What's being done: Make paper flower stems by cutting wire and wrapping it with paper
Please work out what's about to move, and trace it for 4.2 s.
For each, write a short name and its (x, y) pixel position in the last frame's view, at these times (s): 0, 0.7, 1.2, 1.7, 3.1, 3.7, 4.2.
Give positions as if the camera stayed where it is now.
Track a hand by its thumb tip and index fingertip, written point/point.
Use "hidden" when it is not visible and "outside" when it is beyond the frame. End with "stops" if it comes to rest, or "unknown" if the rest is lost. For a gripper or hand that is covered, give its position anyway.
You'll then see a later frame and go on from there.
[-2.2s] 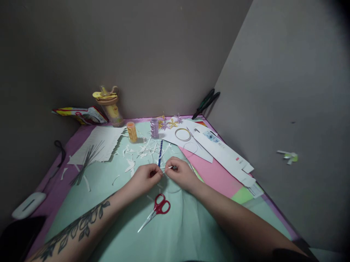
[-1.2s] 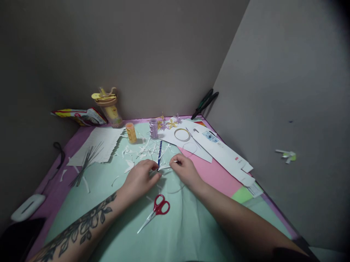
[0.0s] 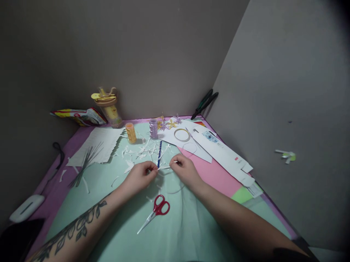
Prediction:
right hand: (172, 164)/(171, 165) (172, 164)/(171, 166) (170, 164)/(170, 162) (169, 168)/(168, 170) (170, 167)/(170, 170) (169, 167)/(169, 170) (166, 169)/(165, 172)

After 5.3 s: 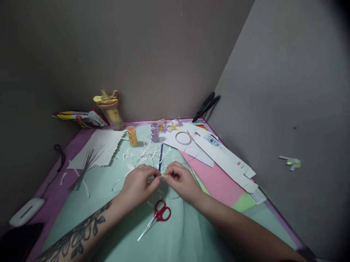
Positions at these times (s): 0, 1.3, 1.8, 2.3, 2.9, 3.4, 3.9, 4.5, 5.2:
white paper-wrapped stem: (163, 175) (158, 176) (159, 175) (160, 174) (156, 182) (115, 151) (106, 156) (123, 166) (127, 168)
thin piece of wire: hidden hidden hidden (173, 166) (178, 196) (193, 153) (136, 145) (139, 152) (143, 156)
left hand: (160, 177)/(161, 179) (154, 175)/(158, 179) (157, 180)/(160, 182) (159, 175)/(160, 179) (160, 167)/(161, 170) (116, 141)/(116, 139) (106, 142)/(107, 139) (129, 155)/(130, 156) (135, 159)/(134, 163)
right hand: (166, 176)/(166, 177) (176, 141)/(172, 141) (162, 143)/(161, 144) (175, 156)/(174, 154) (191, 192)/(186, 194) (283, 162)/(270, 169) unknown

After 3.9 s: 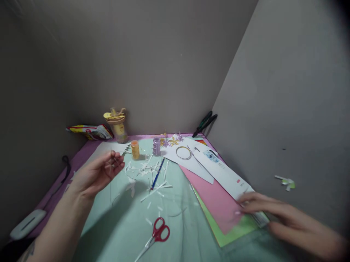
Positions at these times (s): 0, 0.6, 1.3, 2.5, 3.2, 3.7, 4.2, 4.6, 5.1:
white paper-wrapped stem: (112, 169) (127, 179) (131, 182) (134, 183) (136, 182) (143, 185) (148, 183) (149, 178) (152, 178)
thin piece of wire: (139, 159) (142, 166) (146, 171) (148, 170) (164, 159) (152, 178) stops
left hand: (113, 155)/(114, 153) (134, 170)/(134, 171) (138, 174)/(137, 177) (139, 177)/(139, 180) (141, 176)/(140, 178) (147, 182)/(146, 185) (150, 180)/(149, 184) (146, 181)/(151, 178) (147, 183)/(151, 178)

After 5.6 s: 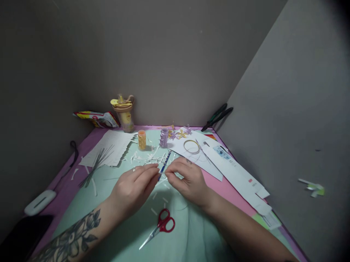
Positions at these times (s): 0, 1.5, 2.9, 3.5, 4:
left hand: (156, 177)/(159, 170) (155, 177)/(159, 175) (154, 172)/(157, 173) (158, 180)/(160, 182) (154, 173)/(156, 174)
right hand: (169, 172)/(166, 176) (167, 174)/(162, 175) (168, 169)/(167, 174) (172, 161)/(171, 166) (186, 153)/(175, 152)

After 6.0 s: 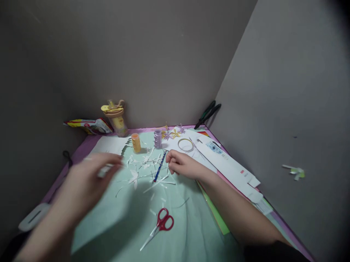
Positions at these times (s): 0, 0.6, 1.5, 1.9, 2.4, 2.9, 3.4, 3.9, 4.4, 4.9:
white paper-wrapped stem: (122, 164) (160, 182) (146, 181) (144, 181) (148, 184) (153, 181) (158, 174) (157, 175) (155, 177) (155, 179)
thin piece of wire: hidden hidden (154, 172) (162, 168) (155, 176) (158, 174) (161, 171) hidden hidden hidden
left hand: (119, 167)/(120, 164) (156, 183)/(159, 186) (151, 175)/(150, 181) (150, 173)/(148, 180) (152, 181)/(151, 186) (152, 182)/(153, 186) (147, 181)/(155, 177) (145, 185)/(152, 176) (145, 186)/(153, 180) (151, 184)/(152, 174)
right hand: (172, 167)/(168, 164) (167, 173)/(163, 177) (156, 183)/(148, 168) (171, 159)/(172, 165) (158, 185)/(153, 168) (159, 179)/(157, 181) (167, 171)/(164, 176) (164, 174)/(161, 177) (162, 175)/(158, 178) (164, 182)/(158, 181)

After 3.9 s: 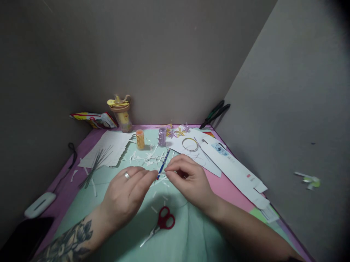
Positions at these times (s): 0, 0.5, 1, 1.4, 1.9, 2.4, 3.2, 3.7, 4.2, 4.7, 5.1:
white paper-wrapped stem: (161, 173) (159, 175) (159, 177) (160, 177) (154, 173) (154, 170) (161, 193) (161, 194) (155, 175) (152, 178) (158, 188)
thin piece of wire: hidden hidden hidden hidden hidden (158, 173) (162, 183) (157, 184) (153, 185) (152, 185) (158, 179)
left hand: (148, 182)/(156, 174) (148, 184)/(157, 178) (154, 182)/(157, 172) (153, 180)/(158, 178) (149, 174)/(153, 174) (150, 172)/(152, 172) (160, 192)/(160, 197) (159, 194)/(160, 199) (156, 173)/(155, 177) (152, 174)/(149, 179) (156, 191)/(155, 193)
right hand: (168, 172)/(165, 175) (166, 174)/(163, 176) (169, 180)/(162, 179) (165, 181)/(159, 180) (162, 176)/(158, 168) (162, 175)/(163, 180) (162, 171)/(162, 173) (160, 182)/(156, 186) (153, 189)/(150, 195) (153, 184)/(156, 179) (162, 170)/(157, 171)

